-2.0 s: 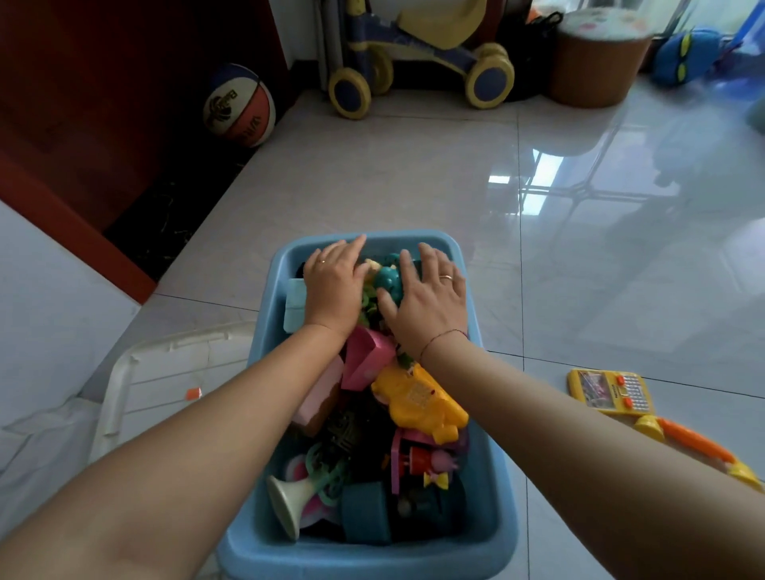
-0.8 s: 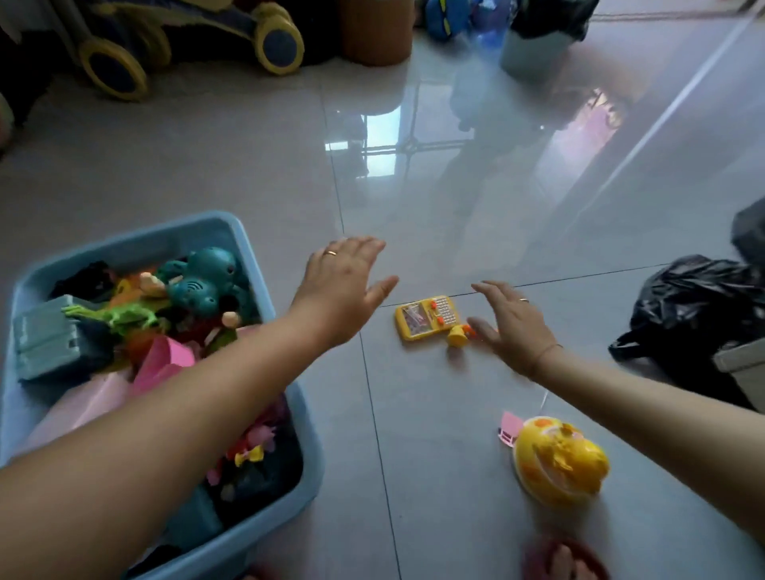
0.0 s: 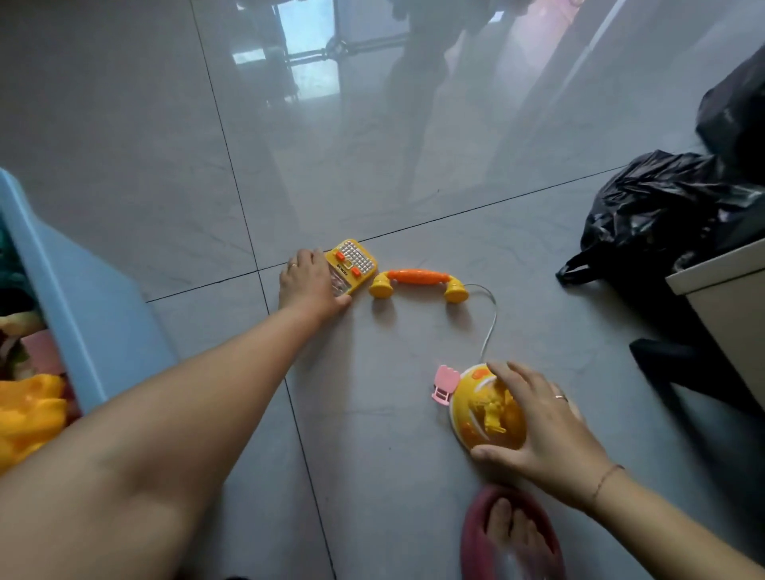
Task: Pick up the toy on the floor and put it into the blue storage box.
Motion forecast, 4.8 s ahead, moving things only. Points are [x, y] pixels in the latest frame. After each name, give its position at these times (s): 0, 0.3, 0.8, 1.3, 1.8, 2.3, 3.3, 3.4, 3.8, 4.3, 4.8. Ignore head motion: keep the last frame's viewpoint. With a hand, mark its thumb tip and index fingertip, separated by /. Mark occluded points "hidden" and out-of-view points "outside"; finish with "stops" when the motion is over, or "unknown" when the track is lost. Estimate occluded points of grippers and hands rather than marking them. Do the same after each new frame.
yellow toy keypad phone: [344, 269] [322, 270] outside hidden outside outside outside outside outside stops
yellow giraffe toy telephone with handset: [490, 410] [490, 401] [349, 143] hidden outside outside outside outside outside outside outside
left hand: [349, 293]/[318, 253] [338, 298]/[298, 261] outside outside outside outside outside outside outside outside outside
right hand: [468, 457]/[483, 361] [496, 410]/[500, 368] [369, 23]/outside unknown

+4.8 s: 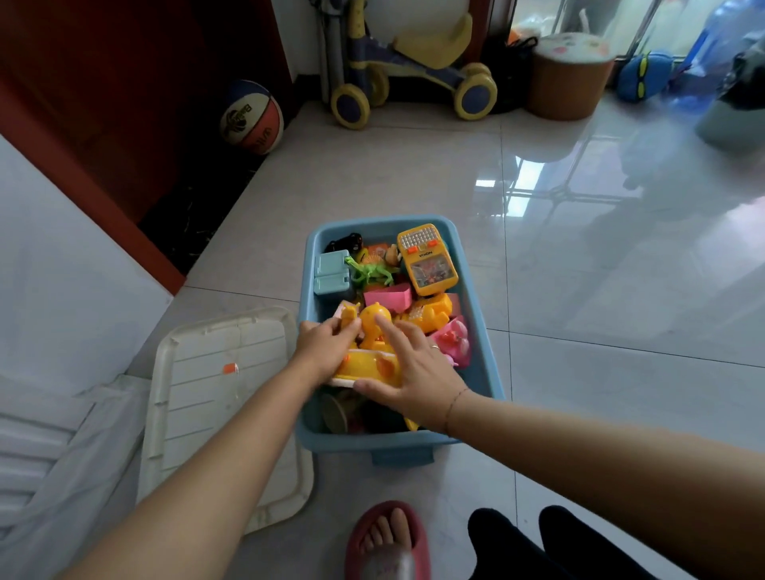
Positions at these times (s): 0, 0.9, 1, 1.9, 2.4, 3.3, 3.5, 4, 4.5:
yellow giraffe toy telephone with handset: [366, 359] [366, 356] [361, 362] [360, 377] [355, 385] [359, 368] [357, 368] [367, 364] [369, 357]
pink and brown toy case: [344, 313] [356, 303] [364, 297] [358, 294] [392, 298] [363, 423] [358, 431] [369, 425] [369, 425]
left hand: [359, 313]/[359, 331] [355, 312]/[365, 264] [346, 308]/[361, 262] [371, 311]/[328, 267] [396, 310]/[397, 269] [349, 440]/[365, 382] [327, 417]/[348, 384] [359, 344]/[332, 320] [362, 325]/[345, 318]
right hand: [357, 374]/[374, 312] [369, 388]/[365, 334] [371, 390]/[359, 336] [389, 399]/[359, 351] [376, 416]/[355, 358] [393, 379]/[401, 365] [381, 441]/[374, 397] [396, 371]/[402, 365] [515, 317]/[514, 317]

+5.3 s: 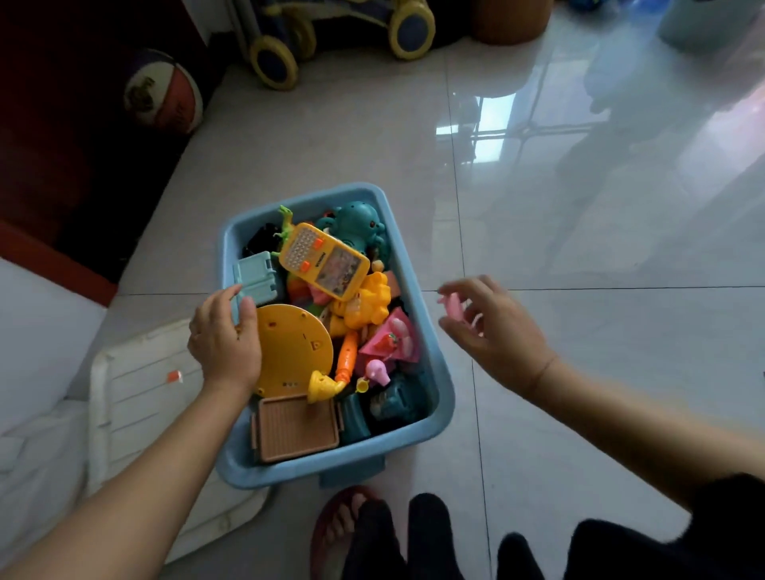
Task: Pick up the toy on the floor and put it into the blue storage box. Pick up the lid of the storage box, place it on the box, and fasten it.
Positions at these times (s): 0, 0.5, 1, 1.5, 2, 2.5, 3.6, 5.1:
yellow toy keypad phone: [324, 262] [324, 262] [285, 258] [295, 329] [324, 337] [324, 337] [324, 337] hidden
small pink toy chair: [454, 309] [434, 361] [417, 406] [417, 406] [417, 406] [417, 406] hidden hidden
white lid with orange handle: [173, 421] [173, 421] [173, 421] [173, 421] [173, 421] [173, 421] [173, 421] [306, 304]
left hand: [246, 298]/[240, 290] [263, 277]/[258, 291] [273, 264]/[263, 240] [294, 288]/[279, 257] [296, 294]/[274, 259] [117, 455]/[107, 452] [144, 481]/[154, 494] [261, 362]/[203, 327]
right hand: [439, 320]/[437, 297] [368, 371]/[369, 352] [295, 283]/[283, 230] [291, 342]/[291, 297] [314, 259]/[332, 214] [274, 342]/[289, 279] [210, 406]/[216, 342] [410, 285]/[417, 293]

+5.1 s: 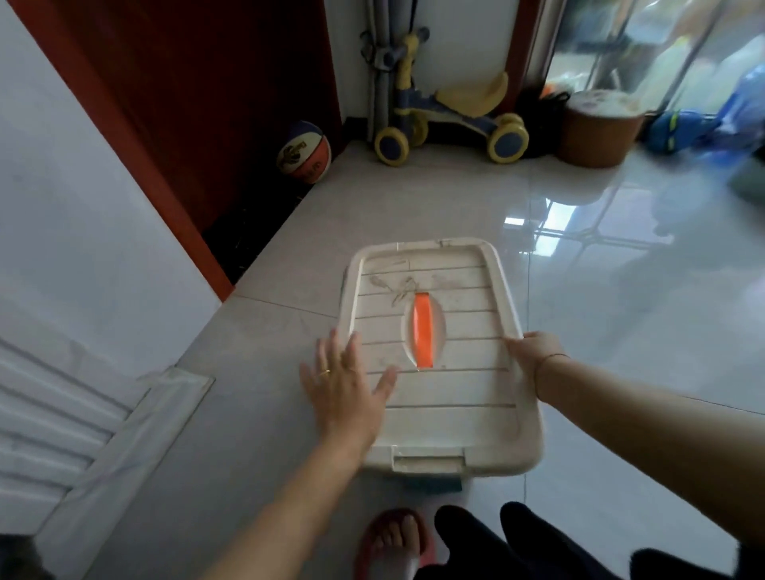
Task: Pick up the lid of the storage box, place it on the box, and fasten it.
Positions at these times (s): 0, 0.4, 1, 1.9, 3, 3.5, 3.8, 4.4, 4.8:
white lid with orange handle: [423, 331] [433, 330] [501, 337] [521, 353] [518, 350] [518, 352] stops
blue storage box: [424, 383] [441, 378] [485, 373] [519, 387] [516, 381] [516, 385] stops
left hand: [397, 362]/[353, 328] [373, 362]/[366, 385] [555, 421]/[559, 482] [417, 312]/[405, 336] [412, 302]/[391, 325] [408, 333]/[403, 351] [404, 342]/[405, 349] [392, 339]/[386, 368] [401, 351]/[382, 371]
right hand: [504, 338]/[504, 346] [501, 320]/[504, 315] [589, 375]/[593, 405] [633, 364]/[639, 375] [660, 368]/[651, 386] [641, 376]/[655, 373] [645, 387]/[658, 397] [643, 388]/[656, 402] [639, 392]/[651, 394]

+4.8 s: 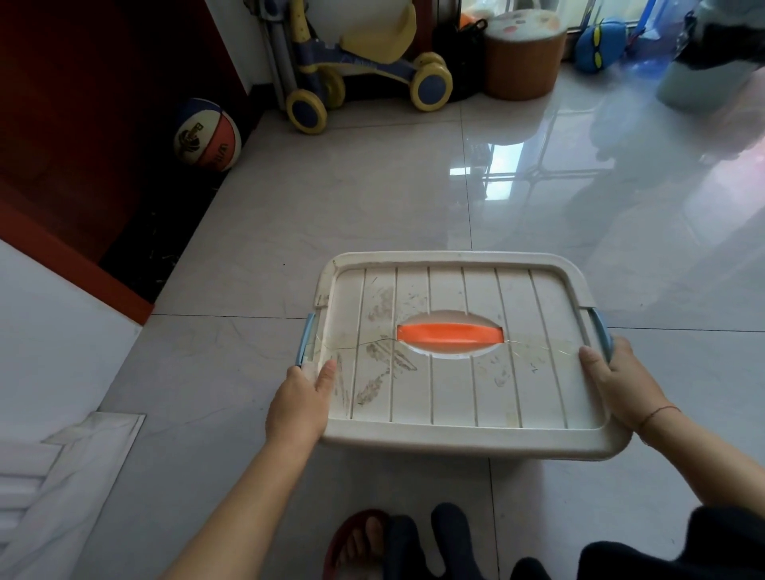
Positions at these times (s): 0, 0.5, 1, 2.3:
white lid with orange handle: [451, 334] [448, 335] [450, 334] [90, 420]
blue storage box: [454, 370] [449, 369] [453, 367] [134, 458]
left hand: [322, 354]/[309, 378] [317, 356]/[316, 383] [314, 349]/[299, 364] outside
right hand: [580, 345]/[594, 343] [587, 354]/[585, 367] [585, 349]/[595, 352] [230, 329]/[238, 305]

